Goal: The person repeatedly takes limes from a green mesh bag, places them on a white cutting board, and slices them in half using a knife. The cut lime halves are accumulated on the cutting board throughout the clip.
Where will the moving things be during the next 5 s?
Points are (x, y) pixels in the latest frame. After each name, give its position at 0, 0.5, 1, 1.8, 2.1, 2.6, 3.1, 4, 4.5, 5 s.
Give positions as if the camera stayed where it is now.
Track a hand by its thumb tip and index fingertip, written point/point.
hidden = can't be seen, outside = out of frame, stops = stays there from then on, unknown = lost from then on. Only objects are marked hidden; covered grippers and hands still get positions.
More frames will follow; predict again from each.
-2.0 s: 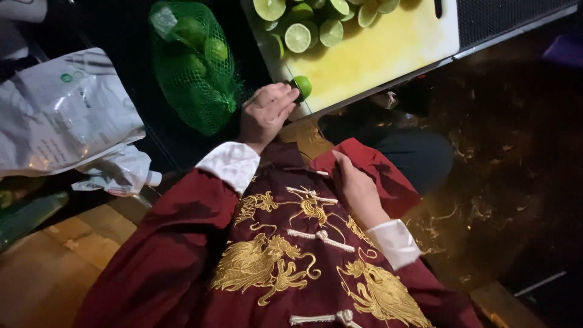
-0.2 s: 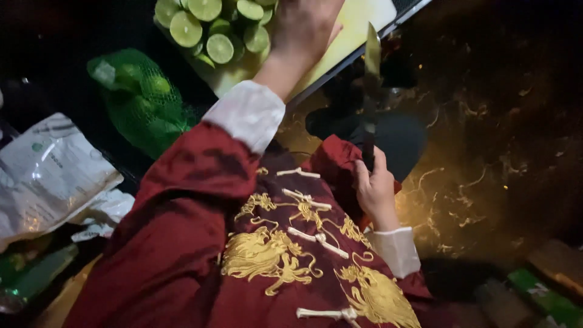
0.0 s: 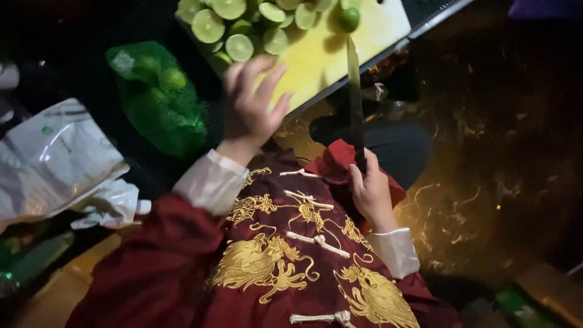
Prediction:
long kitchen knife: (356, 105) (388, 122) (382, 116) (362, 126) (348, 130) (341, 128) (330, 138) (318, 134) (345, 137) (353, 139)
green mesh bag: (159, 97) (215, 62) (199, 68) (186, 63) (189, 70) stops
green lime: (348, 19) (404, 62) (394, 48) (370, 56) stops
green lime: hidden (208, 64) (201, 74) (201, 85) (202, 88) (282, 99) (305, 91) (310, 89) (336, 82) (307, 84)
left hand: (291, 88)/(287, 65) (226, 95)/(219, 82) (200, 82)/(194, 64) (199, 82)/(204, 70) (214, 92)/(191, 69) (287, 110)/(280, 86) (304, 102)/(307, 91) (302, 98)/(304, 82) (330, 87)/(335, 71) (313, 89)/(315, 66)
right hand: (352, 167)/(358, 149) (361, 175)/(370, 162) (358, 171)/(368, 157) (348, 184)/(355, 168) (340, 185)/(348, 169) (337, 188)/(345, 166) (337, 203)/(343, 175) (332, 188)/(334, 168) (346, 199)/(350, 172) (347, 197)/(353, 175)

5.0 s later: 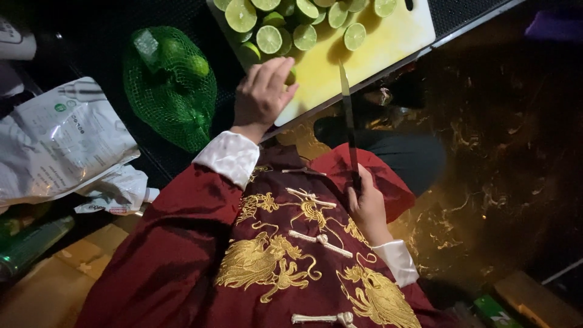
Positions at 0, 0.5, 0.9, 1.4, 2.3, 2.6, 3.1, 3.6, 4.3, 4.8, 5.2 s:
long kitchen knife: (350, 126) (326, 120) (316, 121) (312, 123) (322, 119) (333, 132) (321, 150) (306, 129) (319, 141) (330, 141) (333, 138)
green lime: (290, 77) (281, 65) stops
green lime: (171, 51) (171, 51) (171, 51) (146, 74) (247, 132) (294, 100) (292, 99) (291, 100) (291, 93) (275, 100) (272, 98)
left hand: (297, 82)/(293, 58) (192, 88)/(194, 88) (174, 70)/(145, 33) (159, 83)/(126, 63) (256, 143)/(231, 132) (293, 106)/(296, 98) (289, 108)/(291, 100) (286, 108)/(287, 108) (292, 105)/(298, 89) (278, 112)/(269, 95) (277, 108)/(260, 92)
right hand: (351, 188)/(355, 164) (334, 182)/(338, 159) (333, 184)/(331, 157) (332, 187)/(329, 158) (333, 181)/(335, 157) (344, 193)/(347, 165) (349, 212)/(350, 185) (335, 188)/(336, 163) (350, 195)/(345, 172) (351, 199)/(352, 177) (353, 206)/(357, 179)

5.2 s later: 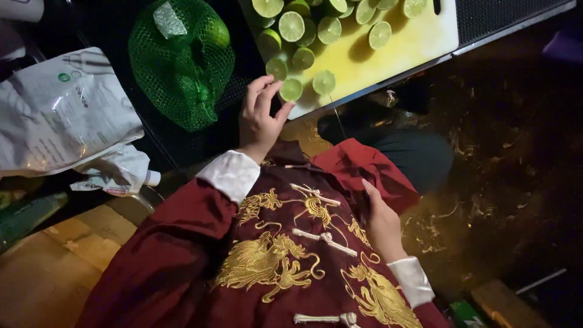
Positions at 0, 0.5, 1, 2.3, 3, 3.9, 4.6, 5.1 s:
long kitchen knife: (344, 137) (339, 123) (342, 135) (344, 130) (327, 152) (320, 124) (303, 123) (303, 118)
green mesh bag: (182, 62) (182, 62) (183, 50) (183, 60) stops
green lime: (291, 89) (297, 77) stops
green lime: (216, 35) (216, 35) (216, 35) (212, 63) (289, 108) (291, 104) (290, 103) (297, 106)
left hand: (293, 101)/(279, 83) (297, 90)/(285, 73) (189, 70)/(192, 57) (215, 76)/(215, 45) (277, 116)/(290, 105) (293, 116)/(286, 106) (290, 113)/(285, 115) (289, 114)/(283, 99)
right hand: (358, 206)/(364, 180) (349, 186)/(353, 160) (356, 200)/(355, 172) (355, 202)/(356, 174) (354, 206)/(353, 182) (352, 173)/(349, 147) (334, 182)/(333, 161) (329, 170)/(327, 150)

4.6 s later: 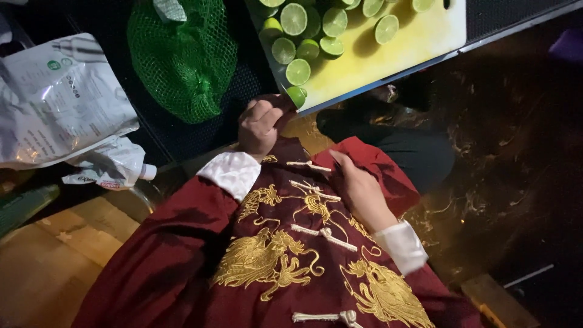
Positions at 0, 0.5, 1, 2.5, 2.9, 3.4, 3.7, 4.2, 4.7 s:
long kitchen knife: (305, 118) (305, 113) (290, 94) (362, 86) (387, 75) (422, 74) (476, 77) (448, 83) (392, 79)
green mesh bag: (182, 55) (182, 55) (182, 55) (182, 55) (184, 48) (228, 86) (451, 163) (370, 2) (466, 107)
green lime: (293, 97) (301, 101) (289, 93) (303, 72) stops
left hand: (293, 108)/(288, 110) (292, 109)/(286, 93) (285, 106)/(276, 96) (327, 37)/outside (239, 97)/(219, 73) (202, 95)/(203, 86) (395, 150)/(401, 139) (344, 46)/(341, 7) (282, 130)/(272, 119)
right hand: (336, 179)/(335, 158) (331, 166)/(329, 145) (328, 134)/(323, 116) (356, 159)/(357, 136) (360, 148)/(372, 131) (389, 150)/(398, 133) (422, 152)/(435, 136) (402, 155)/(406, 155) (376, 150)/(388, 132)

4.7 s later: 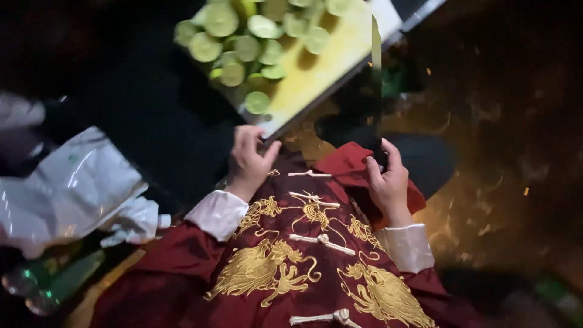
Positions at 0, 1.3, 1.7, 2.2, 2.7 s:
long kitchen knife: (377, 91) (367, 99) (469, 130) (435, 137) (411, 46)
left hand: (278, 143)/(268, 134) (297, 124)/(295, 107) (410, 121)/(416, 109) (313, 132)/(319, 119) (314, 85)/(318, 85)
right hand: (369, 159)/(379, 140) (360, 167)/(374, 151) (412, 190)/(436, 180) (391, 184)/(411, 178) (380, 96)/(399, 73)

